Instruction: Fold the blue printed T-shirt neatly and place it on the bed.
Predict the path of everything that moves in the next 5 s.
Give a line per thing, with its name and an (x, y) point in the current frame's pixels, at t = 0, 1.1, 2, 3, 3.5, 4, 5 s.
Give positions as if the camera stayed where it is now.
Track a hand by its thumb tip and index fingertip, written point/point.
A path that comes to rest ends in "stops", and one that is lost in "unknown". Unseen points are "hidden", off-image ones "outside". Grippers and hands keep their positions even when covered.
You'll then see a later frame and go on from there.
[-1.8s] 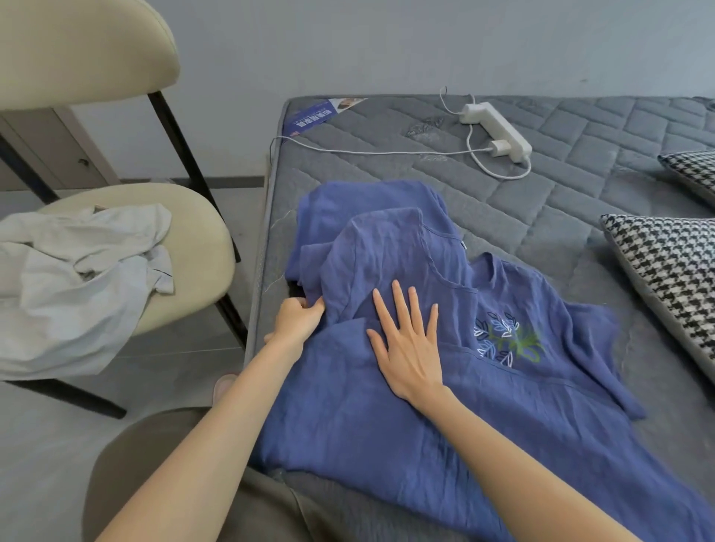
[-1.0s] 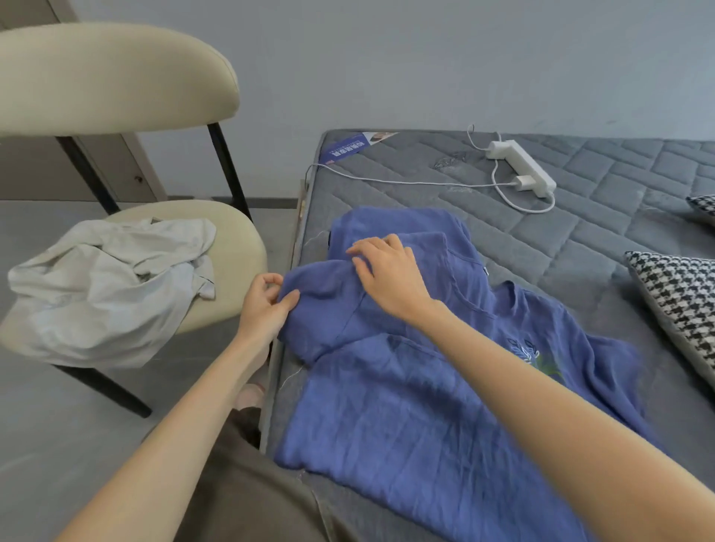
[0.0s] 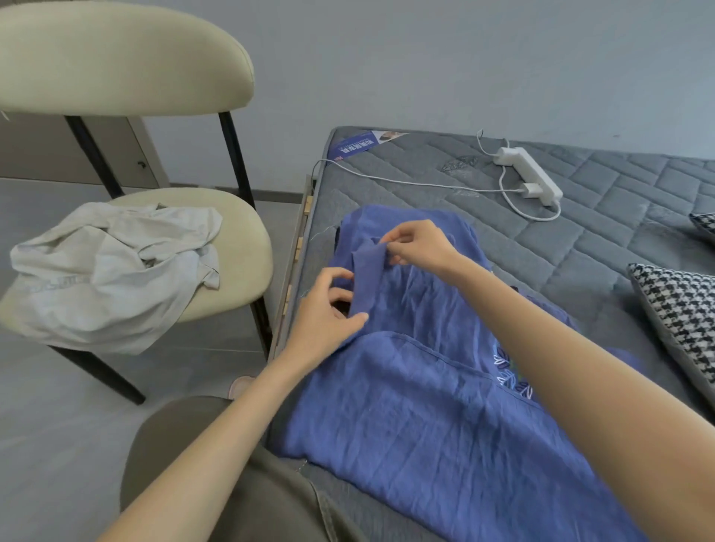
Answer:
blue printed T-shirt: (458, 386) (476, 400) (477, 414) (485, 409) (477, 407) (474, 405) (469, 401)
left hand: (369, 314)/(354, 279) (386, 346)/(395, 338) (521, 411)/(520, 365) (521, 371)/(527, 338) (512, 374)/(512, 341) (496, 343)/(501, 312) (408, 291)/(405, 280)
right hand: (394, 249)/(383, 250) (467, 280)/(462, 276) (618, 380)/(615, 393) (586, 366)/(571, 349) (588, 396)/(573, 382) (567, 342)/(576, 339) (542, 344)/(541, 334)

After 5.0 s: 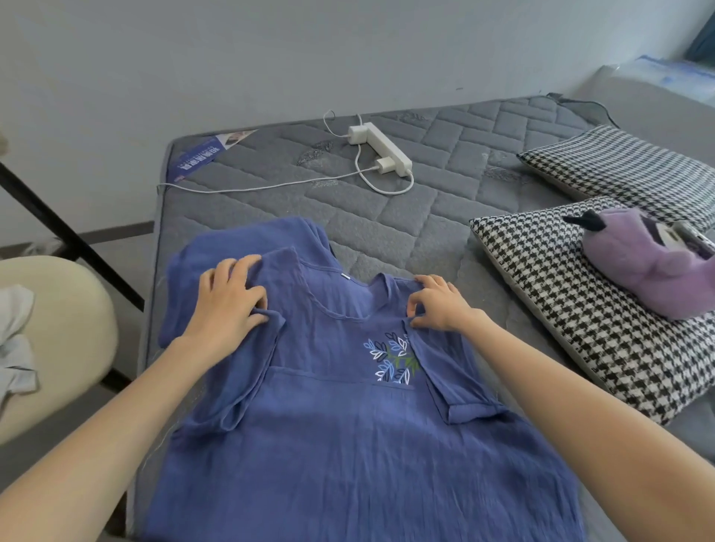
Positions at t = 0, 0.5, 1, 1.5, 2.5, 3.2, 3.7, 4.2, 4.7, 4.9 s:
blue printed T-shirt: (352, 408) (349, 405) (359, 452) (358, 475) (351, 500) (365, 476) (355, 478) (350, 476) (342, 479) (340, 483)
left hand: (262, 321)/(253, 311) (271, 312)/(260, 276) (247, 365)/(244, 365) (211, 493)/(230, 483) (261, 474)/(266, 481) (331, 463)/(316, 407) (263, 428)/(238, 385) (250, 428)/(228, 387) (220, 451)/(200, 411) (202, 466)/(162, 433)
right hand: (411, 323)/(409, 313) (409, 322)/(418, 296) (454, 354)/(451, 344) (471, 487)/(461, 470) (436, 481)/(435, 489) (503, 414)/(503, 428) (479, 438)/(471, 413) (450, 457)/(458, 412) (445, 436)/(450, 401) (355, 430)/(348, 402)

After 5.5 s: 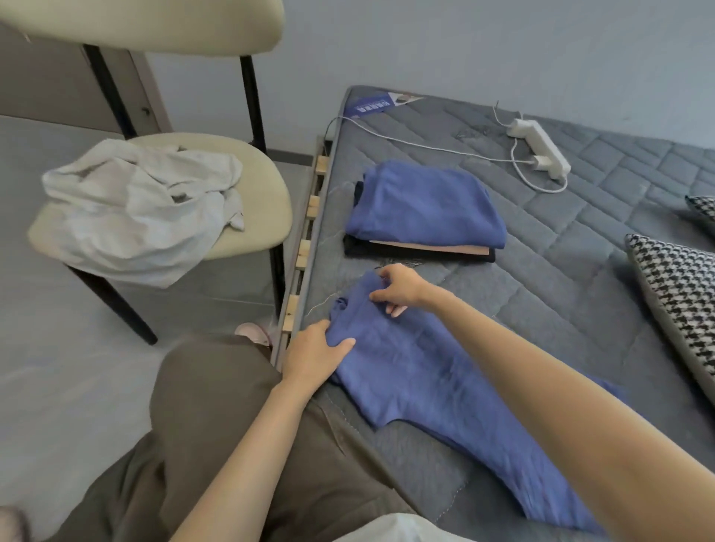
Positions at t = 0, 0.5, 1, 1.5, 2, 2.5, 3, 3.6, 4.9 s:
blue printed T-shirt: (441, 391) (413, 362) (480, 389) (494, 398) (496, 394) (497, 401) (478, 399) (455, 346) (487, 374)
left hand: (351, 335)/(334, 342) (316, 303)/(300, 319) (400, 313)/(401, 298) (483, 415)/(492, 391) (474, 421)/(480, 406) (469, 377)/(454, 383) (417, 366)/(394, 378) (435, 291)/(422, 289) (458, 366)/(452, 326)
right hand: (375, 297)/(377, 292) (349, 259)/(348, 259) (441, 282)/(427, 272) (525, 345)/(498, 336) (494, 327)/(499, 316) (489, 328)/(486, 308) (441, 324)/(445, 325) (461, 262)/(462, 248) (490, 346)/(481, 316)

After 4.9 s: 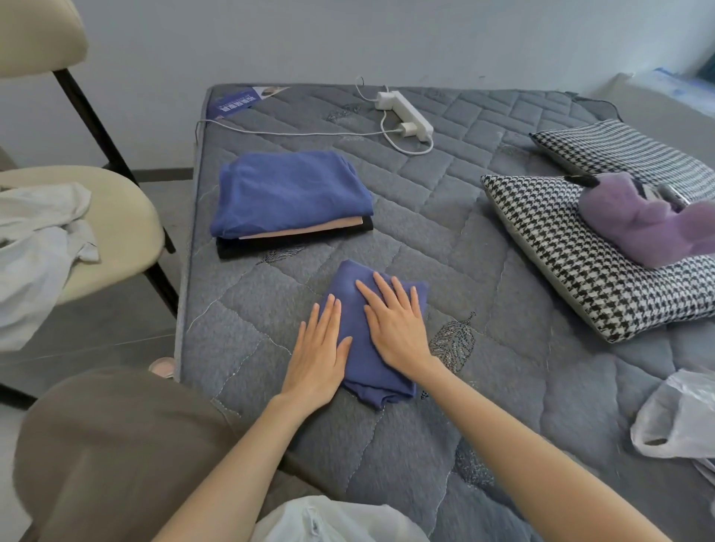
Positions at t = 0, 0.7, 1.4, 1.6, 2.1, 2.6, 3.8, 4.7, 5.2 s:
blue printed T-shirt: (374, 333) (370, 333) (319, 330) (321, 332) (324, 310) (295, 178) (294, 193) (290, 190) (273, 142)
stack of folded blue, pink and black clothes: (292, 200) (292, 200) (292, 200) (292, 200) (292, 200) (292, 200) (292, 200) (293, 232) (276, 182)
left hand: (346, 334)/(333, 298) (345, 339)/(323, 324) (265, 307)/(255, 311) (282, 311)/(258, 315) (266, 284)/(268, 287) (231, 138)/(238, 152) (274, 172)/(259, 159) (270, 171)/(240, 163) (249, 123)/(227, 113)
right hand: (368, 306)/(361, 282) (352, 288)/(374, 280) (346, 281)/(352, 301) (350, 283)/(355, 298) (359, 263)/(363, 271) (331, 137)/(337, 150) (299, 172)/(303, 152) (306, 169)/(328, 152) (292, 124)/(313, 110)

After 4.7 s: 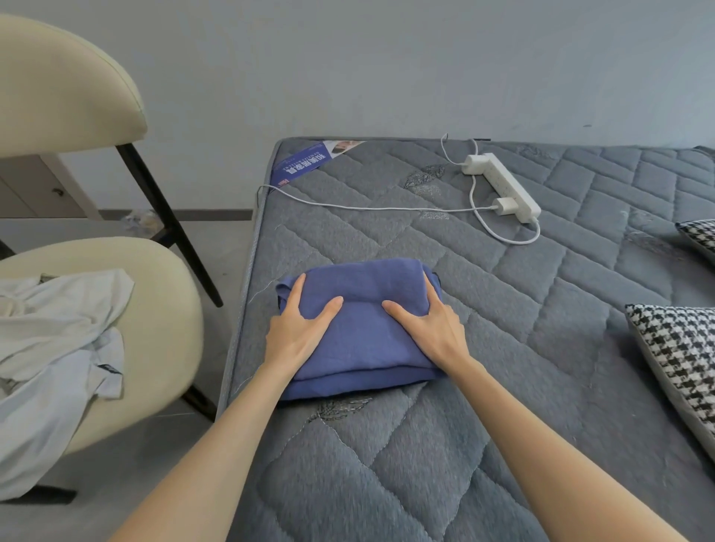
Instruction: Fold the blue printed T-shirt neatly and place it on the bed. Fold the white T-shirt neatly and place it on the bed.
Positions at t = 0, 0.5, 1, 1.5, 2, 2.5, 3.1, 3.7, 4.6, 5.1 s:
blue printed T-shirt: (361, 316) (345, 245) (341, 256) (327, 263) stops
white T-shirt: (50, 360) (50, 360) (50, 360) (50, 360) (50, 360) (34, 364) (40, 371) (116, 330) (124, 469) (125, 413)
stack of folded blue, pink and black clothes: (360, 382) (342, 298) (342, 307) (333, 309) stops
left hand: (338, 294)/(302, 272) (318, 223)/(293, 203) (304, 234)/(288, 220) (229, 235)/(222, 210) (27, 422)/outside (22, 459)/(9, 413) outside/(3, 452) outside unknown
right hand: (386, 297)/(415, 266) (372, 229)/(399, 206) (374, 241)/(400, 232) (320, 240)/(333, 213) (129, 355)/(128, 330) (82, 395)/(89, 360) (84, 327)/(81, 332) (63, 14)/outside unknown

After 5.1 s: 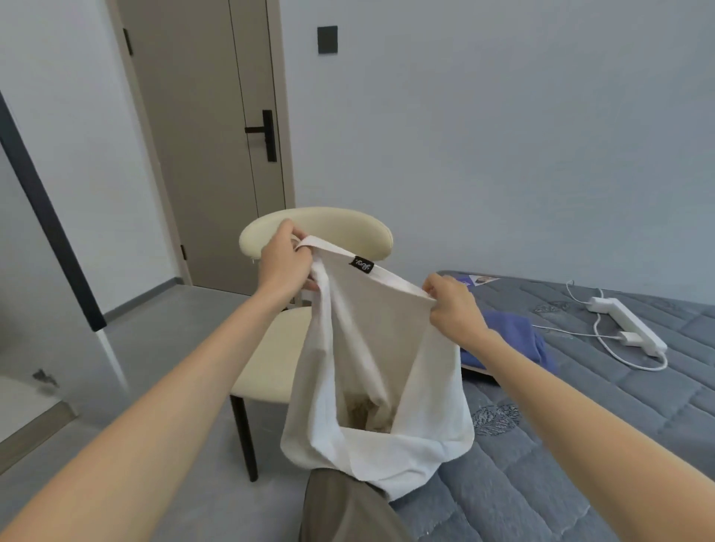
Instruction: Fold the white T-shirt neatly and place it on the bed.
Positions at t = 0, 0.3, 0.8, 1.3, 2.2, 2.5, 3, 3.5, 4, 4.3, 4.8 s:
white T-shirt: (374, 374) (359, 360) (272, 378) (168, 421) (196, 391) (219, 307) (387, 288) (579, 408) (537, 469) (536, 480) (534, 479)
left hand: (298, 248)/(306, 242) (219, 243)/(215, 230) (38, 298)/(20, 274) outside outside outside (315, 114)/(317, 104) (695, 306)/outside outside (541, 537)/(545, 486) (415, 469)/(428, 471)
right hand: (442, 310)/(426, 297) (452, 349)/(443, 337) (396, 297)/(388, 293) (330, 268)/(326, 260) (313, 215)/(309, 204) (356, 133)/(343, 122) (570, 113)/(559, 102) outside outside (667, 525)/(647, 498) outside

